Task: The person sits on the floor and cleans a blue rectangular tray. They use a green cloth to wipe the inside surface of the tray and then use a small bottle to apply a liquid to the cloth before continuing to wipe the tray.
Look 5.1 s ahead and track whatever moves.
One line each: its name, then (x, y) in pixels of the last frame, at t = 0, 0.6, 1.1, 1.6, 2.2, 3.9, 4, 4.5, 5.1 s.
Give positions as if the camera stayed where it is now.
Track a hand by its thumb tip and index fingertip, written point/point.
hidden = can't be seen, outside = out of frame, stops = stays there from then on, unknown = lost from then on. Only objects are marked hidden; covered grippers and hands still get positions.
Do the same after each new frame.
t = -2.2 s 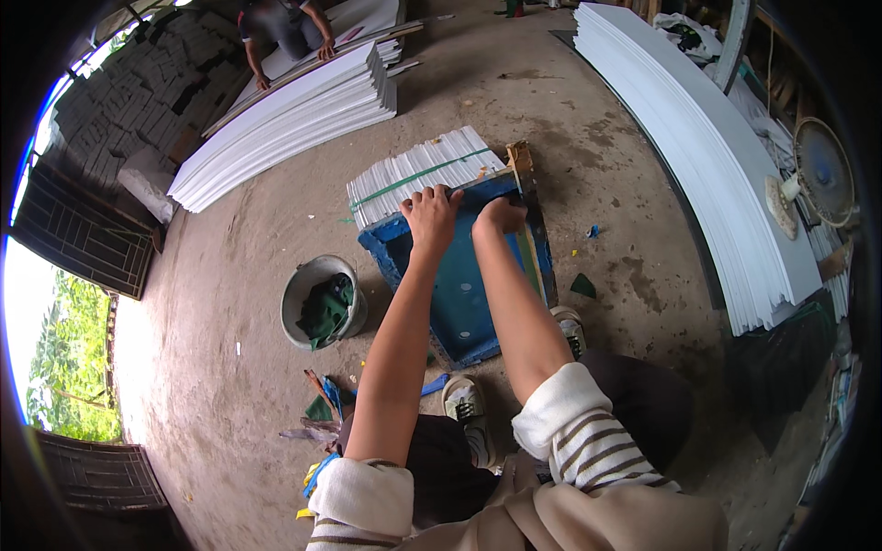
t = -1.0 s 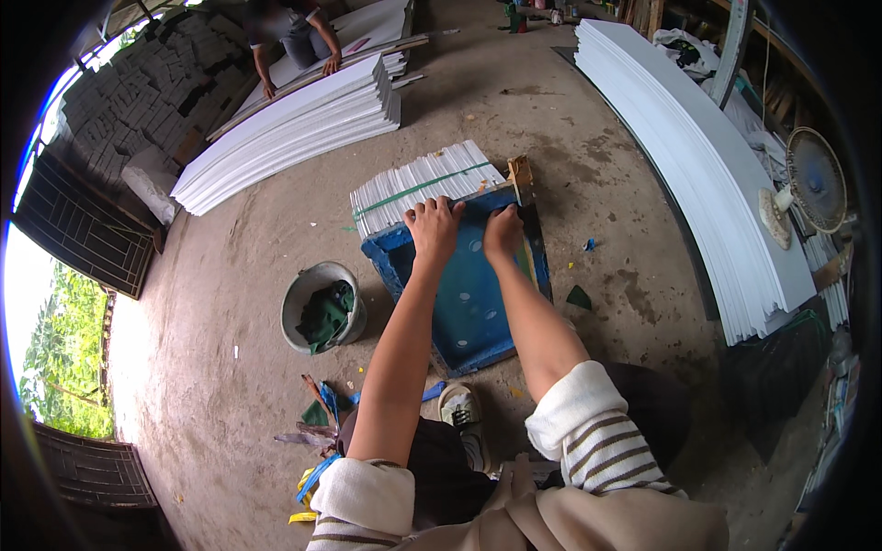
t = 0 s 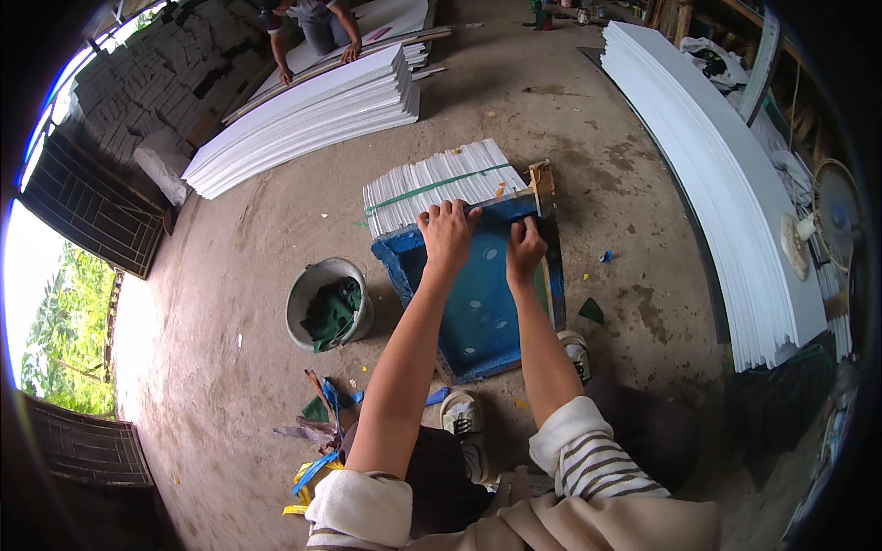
paint-stained strip of tape: hidden hidden hidden (497, 237) (504, 221) (458, 254) (464, 241) (434, 229) (422, 253)
left hand: (476, 210)/(460, 208) (476, 209)/(458, 209) (475, 209)/(458, 207) (471, 204)/(456, 206) (474, 225)/(456, 202) (381, 220)/(383, 237) (395, 217)/(401, 236) (394, 213)/(397, 234) (394, 214)/(393, 231)
right hand: (519, 223)/(519, 229) (523, 214)/(520, 215) (518, 213)/(518, 222) (495, 237)/(494, 241) (498, 219)/(513, 212) (478, 289)/(496, 259) (488, 256)/(510, 234) (431, 235)/(439, 239) (426, 264)/(434, 269)

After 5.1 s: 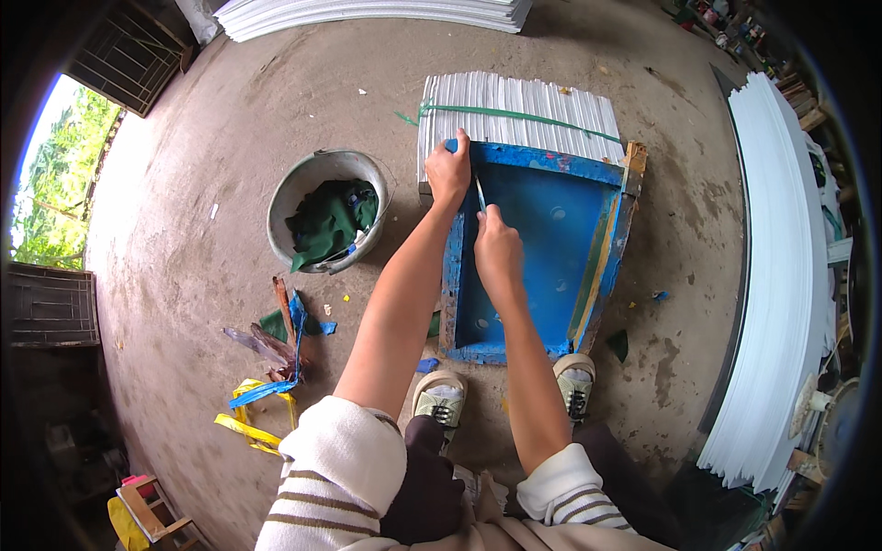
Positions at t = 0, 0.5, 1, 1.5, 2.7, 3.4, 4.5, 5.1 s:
paint-stained strip of tape: (481, 197) (496, 214) (513, 269) (512, 246) (496, 327) (441, 304) (436, 293) (433, 282)
left hand: (462, 128)/(447, 146) (450, 135)/(459, 150) (441, 142)/(455, 155) (439, 127)/(432, 144) (444, 134)/(438, 144) (453, 137)/(447, 147) (445, 139)/(455, 151) (433, 140)/(449, 155)
right hand: (480, 215)/(486, 223) (508, 221)/(530, 207) (477, 195)/(498, 186) (466, 180)/(464, 182) (474, 198)/(478, 193) (463, 195)/(472, 175) (456, 186)/(468, 181) (446, 180)/(460, 175)

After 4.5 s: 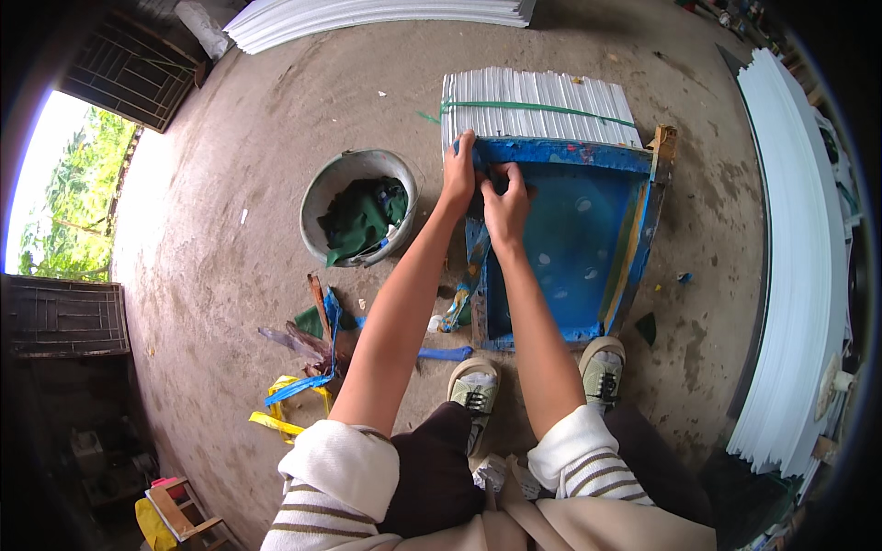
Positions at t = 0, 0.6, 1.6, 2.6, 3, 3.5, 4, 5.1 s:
blue rectangular tray (screen-printing frame): (555, 244) (553, 246) (556, 245) (543, 243) (544, 243) (537, 240) (541, 241) (543, 244)
paint-stained strip of tape: (467, 281) (463, 271) (467, 236) (511, 258) (522, 253) hidden hidden (456, 265)
left hand: (466, 133)/(477, 144) (455, 135)/(471, 149) (468, 130)/(466, 142) (460, 128)/(458, 151) (463, 127)/(457, 151) (460, 129)/(447, 152) (462, 128)/(455, 148) (464, 130)/(464, 150)

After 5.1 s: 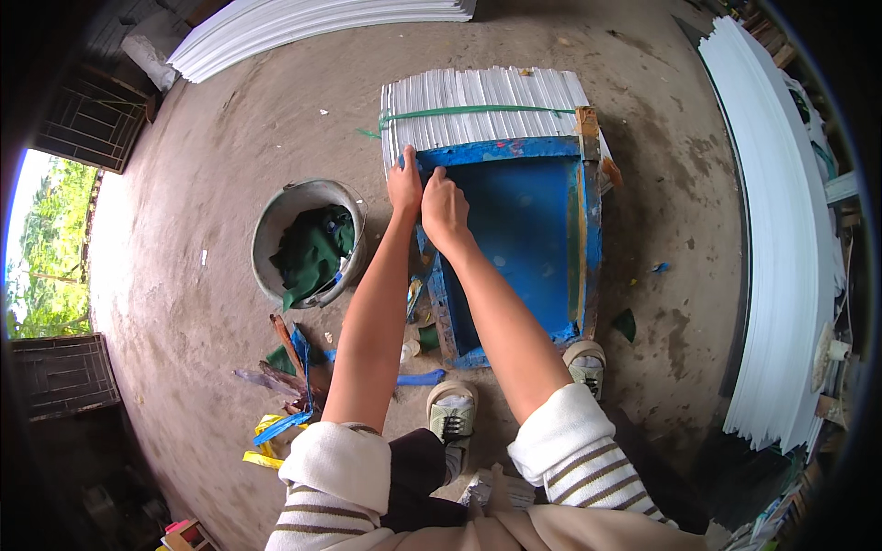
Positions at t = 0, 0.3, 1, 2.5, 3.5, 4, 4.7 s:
paint-stained strip of tape: (415, 291) (464, 270) (460, 281) (224, 406) hidden hidden hidden
left hand: (407, 144)/(412, 163) (408, 144)/(411, 155) (410, 140)/(401, 160) (228, 420)/(245, 408) (422, 212)/(414, 183) (421, 182)/(410, 150) (419, 185)/(410, 153)
right hand: (430, 178)/(437, 180) (432, 181)/(441, 185) (443, 186)/(442, 189) (184, 408)/(191, 381) (481, 207)/(474, 196) (427, 186)/(442, 176) (426, 186)/(438, 179)

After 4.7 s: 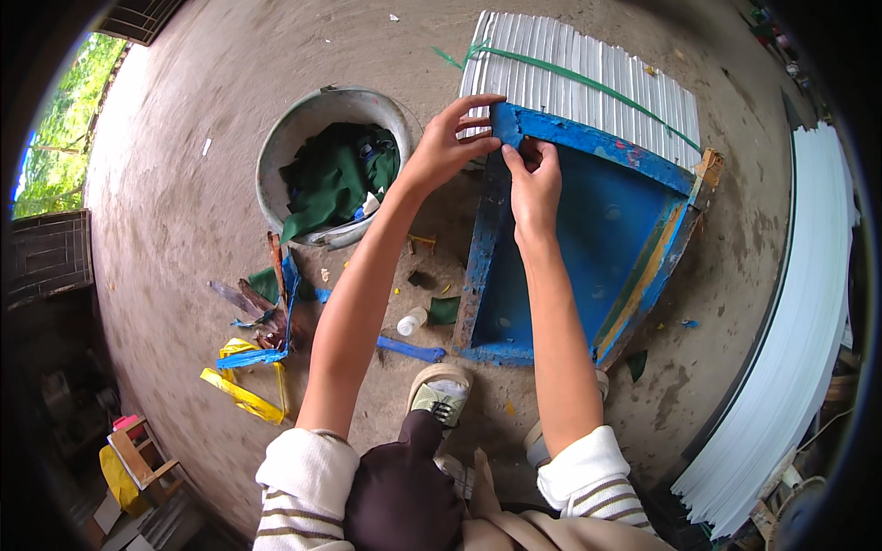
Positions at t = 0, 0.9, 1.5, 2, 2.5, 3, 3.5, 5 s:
blue rectangular tray (screen-printing frame): (572, 248) (573, 247) (576, 249) (641, 301) (611, 343) (616, 355) (612, 352) (614, 315)
left hand: (502, 145)/(503, 101) (500, 145)/(497, 99) (502, 141)/(506, 102) (584, 180)/(618, 128) (540, 264)/(578, 206) (540, 277)/(583, 224) (540, 271)/(578, 218) (533, 196)/(568, 133)
right hand: (505, 146)/(520, 143) (506, 141)/(520, 140) (509, 137)/(521, 143) (602, 185)/(610, 180) (531, 238)/(550, 229) (576, 278)/(564, 244) (534, 262)/(550, 251) (518, 223)/(541, 198)

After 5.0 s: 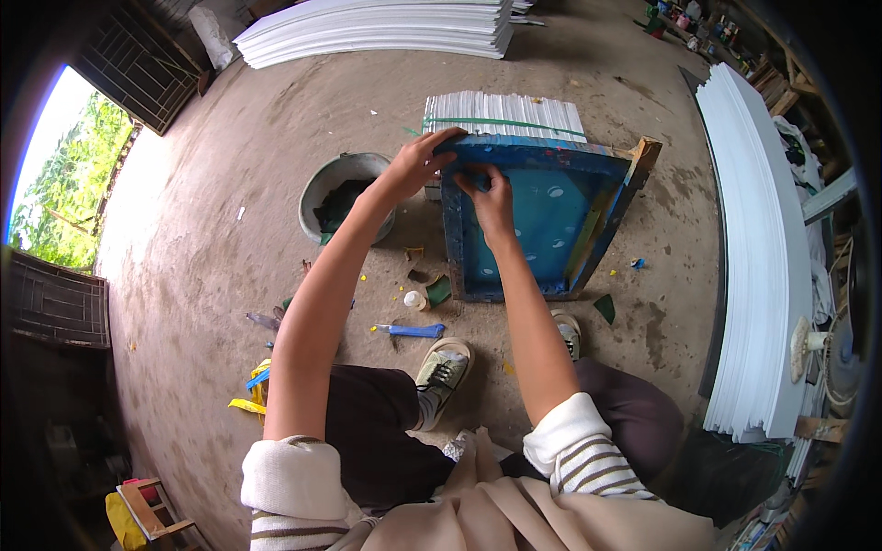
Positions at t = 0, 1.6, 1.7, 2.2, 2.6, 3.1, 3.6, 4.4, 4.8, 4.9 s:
blue rectangular tray (screen-printing frame): (531, 220) (528, 217) (517, 216) (514, 210) stops
left hand: (454, 158)/(463, 131) (456, 211)/(445, 167) (453, 210)/(441, 165) (454, 199)/(442, 160) (462, 189)/(440, 155) (454, 196)/(439, 160) (467, 264)/(476, 241) (518, 291)/(520, 286) stops
right hand: (454, 178)/(465, 168) (475, 245)/(481, 229) (448, 252)/(463, 239) (475, 242)/(478, 233) (487, 296)/(488, 283) (491, 300)/(483, 287) (614, 242)/(611, 236) (547, 296)/(545, 285) stops

